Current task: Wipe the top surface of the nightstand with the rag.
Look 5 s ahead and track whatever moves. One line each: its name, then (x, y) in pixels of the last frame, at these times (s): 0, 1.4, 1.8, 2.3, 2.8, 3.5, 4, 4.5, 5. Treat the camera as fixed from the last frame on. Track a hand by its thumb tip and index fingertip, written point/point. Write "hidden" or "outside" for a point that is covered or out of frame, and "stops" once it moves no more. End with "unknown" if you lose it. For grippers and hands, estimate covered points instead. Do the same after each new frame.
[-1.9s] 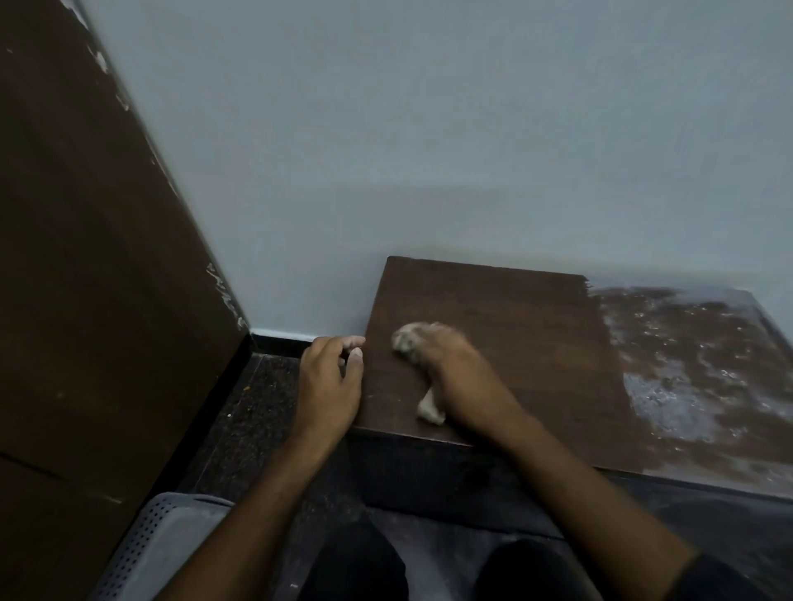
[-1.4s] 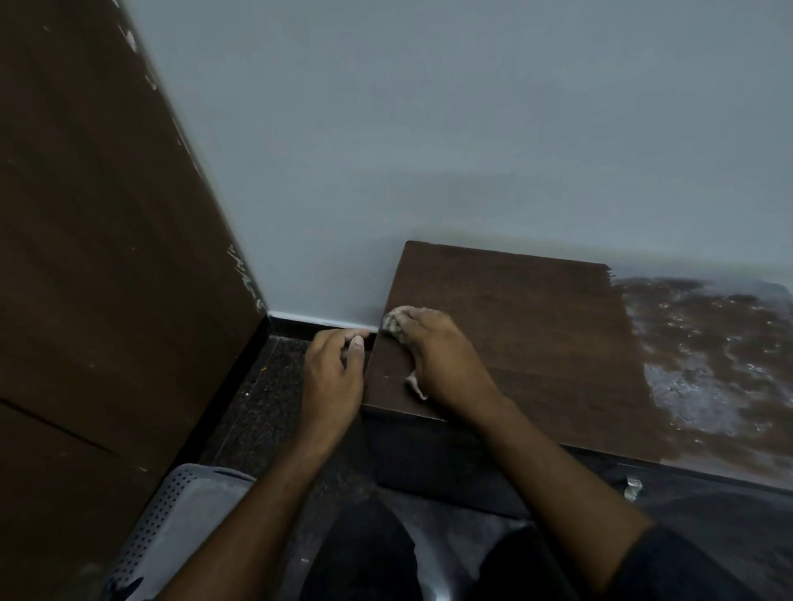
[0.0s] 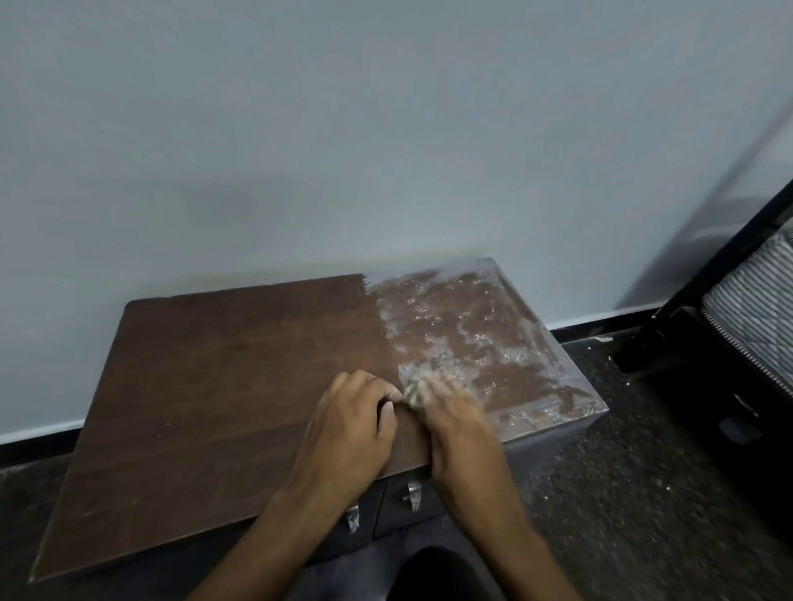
green and beige checked rag: (414, 395) (482, 356) (482, 359) (450, 354) (425, 344) (496, 400) (524, 379) (519, 358) (473, 394)
left hand: (390, 407)/(398, 403) (446, 394)/(456, 383) (434, 391)/(445, 382) (379, 386)/(392, 374) (337, 383)/(368, 372) (479, 414)/(491, 408) (512, 407)/(524, 398) (498, 397)/(508, 389) (439, 387)/(449, 378)
right hand: (435, 423)/(420, 382) (503, 375)/(496, 335) (501, 381)/(494, 340) (465, 366)/(458, 327) (433, 378)/(429, 320) (501, 438)/(491, 395) (540, 408)/(532, 370) (528, 376)/(514, 353) (474, 407)/(467, 357)

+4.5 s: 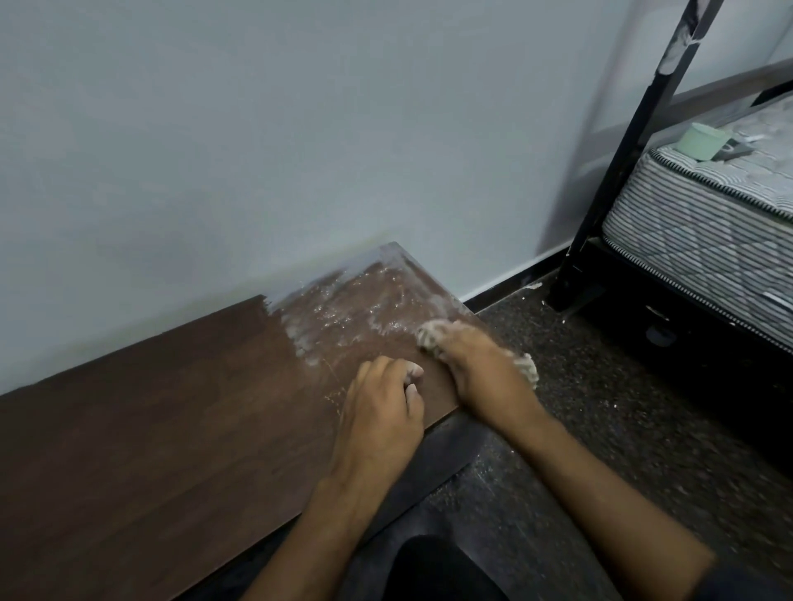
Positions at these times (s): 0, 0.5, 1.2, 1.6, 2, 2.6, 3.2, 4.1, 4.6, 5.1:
green and beige checked rag: (432, 337) (386, 389) (416, 401) (365, 377) (319, 318) (300, 376) (353, 416) (496, 349) (394, 256) (385, 244)
left hand: (412, 384)/(421, 373) (350, 393)/(358, 381) (255, 411)/(263, 394) (234, 379)/(239, 364) (201, 343)/(205, 326) (178, 357)/(184, 337) (231, 371)/(244, 377) (404, 330)/(405, 310) (402, 301)/(402, 293) (383, 299)/(395, 282)
right hand: (443, 352)/(427, 333) (390, 402)/(370, 354) (330, 391)/(317, 346) (283, 367)/(261, 335) (240, 312)/(229, 289) (210, 401)/(183, 367) (251, 436)/(233, 403) (423, 330)/(419, 301) (398, 263)/(398, 247) (392, 253)/(391, 236)

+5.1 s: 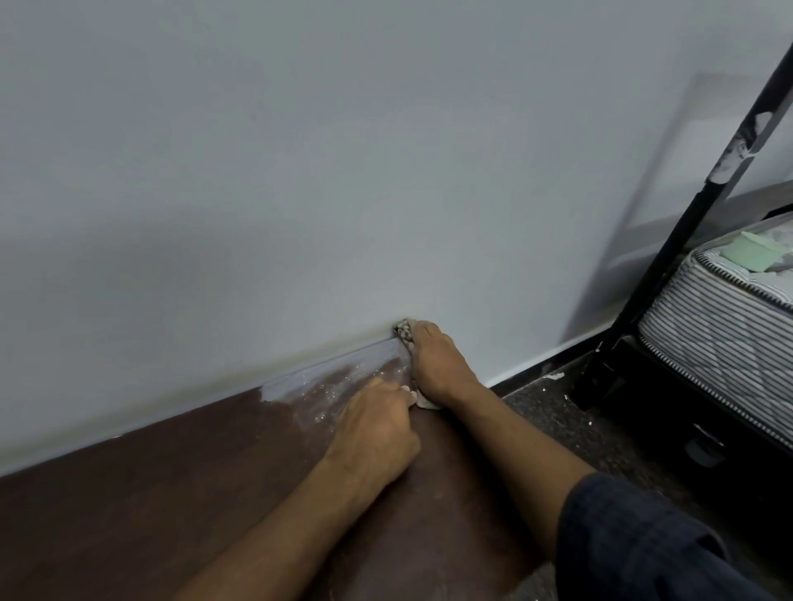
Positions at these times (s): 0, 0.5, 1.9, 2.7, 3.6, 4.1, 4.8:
green and beige checked rag: (405, 335) (550, 543) (488, 432) (464, 395) (381, 469) (348, 429) (384, 341)
left hand: (402, 415)/(417, 389) (427, 462)/(421, 476) (373, 430)/(375, 410) (359, 434)/(359, 415) (254, 426)/(268, 419) (217, 410)/(233, 402) (223, 406)/(235, 380)
right hand: (414, 347)/(412, 324) (441, 539)/(421, 494) (406, 395)/(401, 362) (393, 365)/(389, 342) (278, 463)/(262, 412) (260, 424)/(251, 381) (391, 355)/(395, 329)

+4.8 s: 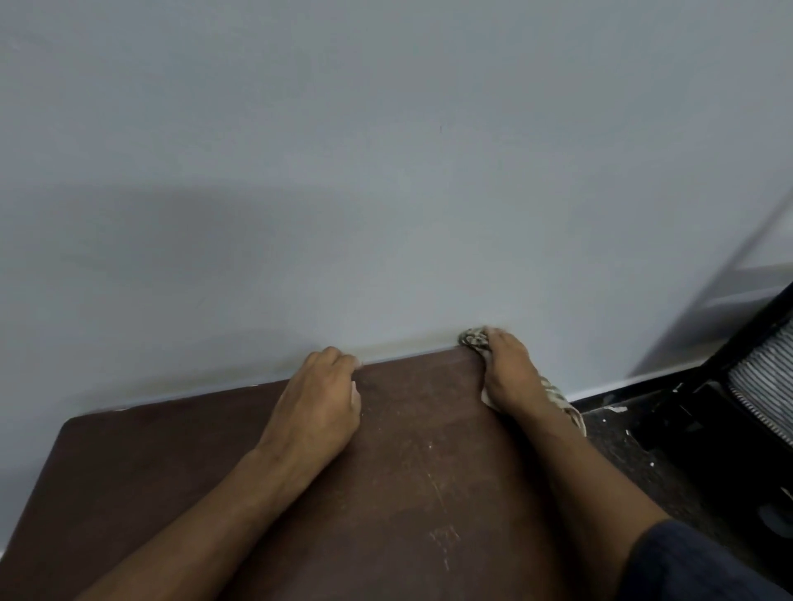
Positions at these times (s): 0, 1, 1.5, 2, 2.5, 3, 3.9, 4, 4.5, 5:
green and beige checked rag: (478, 343) (501, 500) (563, 495) (477, 345) (598, 525) (539, 495) outside outside outside outside
left hand: (355, 377)/(364, 356) (385, 409)/(392, 398) (423, 418)/(431, 406) (435, 414)/(442, 400) (465, 437)/(472, 419) (473, 513)/(480, 491) outside outside outside outside
right hand: (486, 358)/(489, 334) (415, 486)/(399, 431) (483, 481)/(459, 431) (491, 356)/(481, 332) (493, 503)/(477, 447) (561, 539)/(540, 484) outside outside outside outside

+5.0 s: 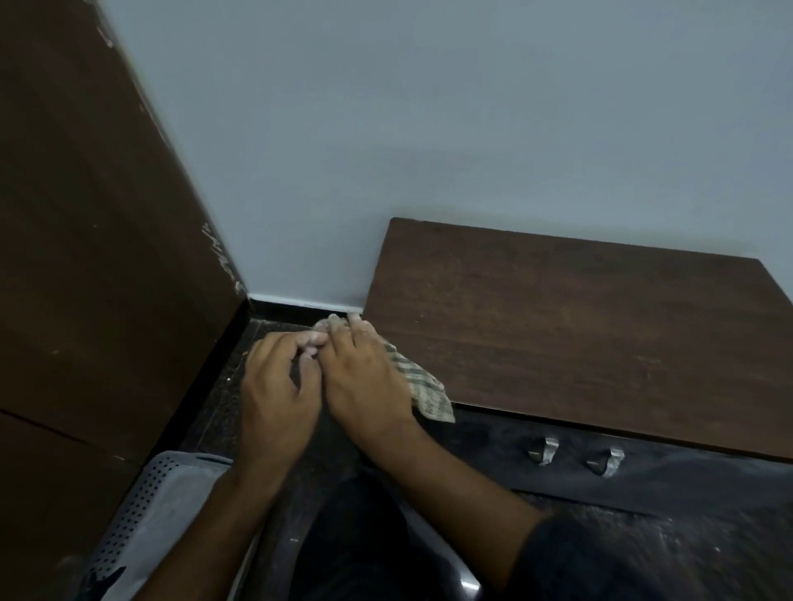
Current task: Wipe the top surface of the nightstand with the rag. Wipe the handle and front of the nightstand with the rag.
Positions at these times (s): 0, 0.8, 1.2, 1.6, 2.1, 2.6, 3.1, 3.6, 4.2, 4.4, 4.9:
green and beige checked rag: (414, 378) (574, 366) (576, 371) (578, 399) (565, 477) (567, 578) (565, 564) (555, 529) (552, 441) (557, 438) (547, 429)
left hand: (306, 356)/(318, 340) (452, 466)/(471, 453) (548, 490)/(564, 485) (546, 485)/(558, 479) (562, 479)/(557, 486) (552, 538)/(523, 540) (554, 516)/(549, 518) (547, 495)/(544, 492) (540, 468)/(540, 452) (536, 465)/(536, 434) (526, 460)/(528, 431)
right hand: (325, 355)/(328, 324) (588, 387)/(594, 350) (594, 391)/(597, 352) (605, 429)/(602, 394) (586, 527)/(577, 497) (586, 585)/(580, 570) (567, 533)/(572, 525) (574, 526)/(569, 498) (566, 454)/(563, 443) (566, 451)/(570, 443) (562, 441)/(561, 430)

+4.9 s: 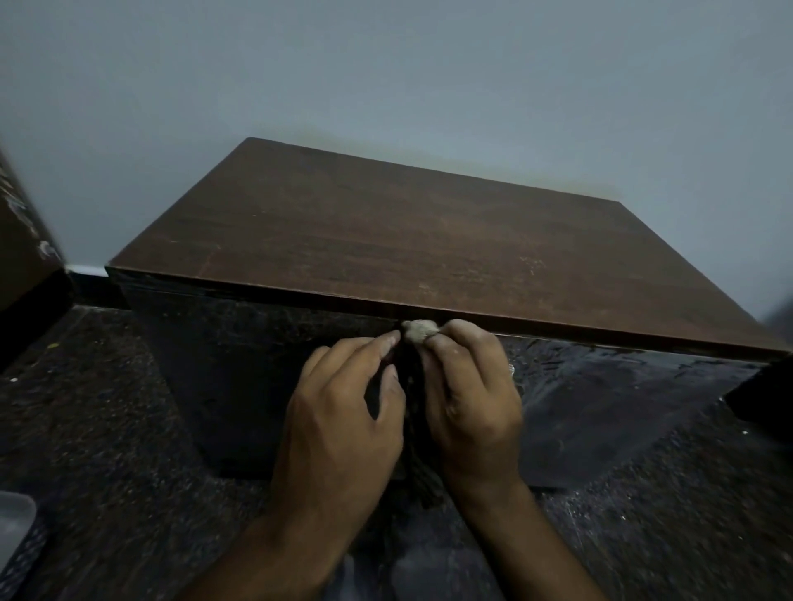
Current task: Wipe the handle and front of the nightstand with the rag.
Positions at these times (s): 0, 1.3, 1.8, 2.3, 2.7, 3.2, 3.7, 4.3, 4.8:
green and beige checked rag: (420, 333) (387, 375) (389, 361) (410, 352) (416, 376) (431, 353) (404, 356) (383, 357) (387, 370)
left hand: (392, 369)/(395, 334) (358, 390)/(364, 363) (358, 390)/(372, 367) (371, 395)/(386, 371) (367, 409)/(391, 364) (388, 414)/(408, 364) (365, 397)/(382, 353) (353, 396)/(374, 365) (357, 394)/(372, 369)
right hand: (439, 346)/(438, 333) (391, 388)/(393, 370) (414, 364)/(408, 357) (416, 358)/(414, 378) (421, 397)/(422, 389) (445, 366)/(438, 351) (413, 373)/(412, 359) (385, 372)/(387, 359) (389, 380)/(394, 364)

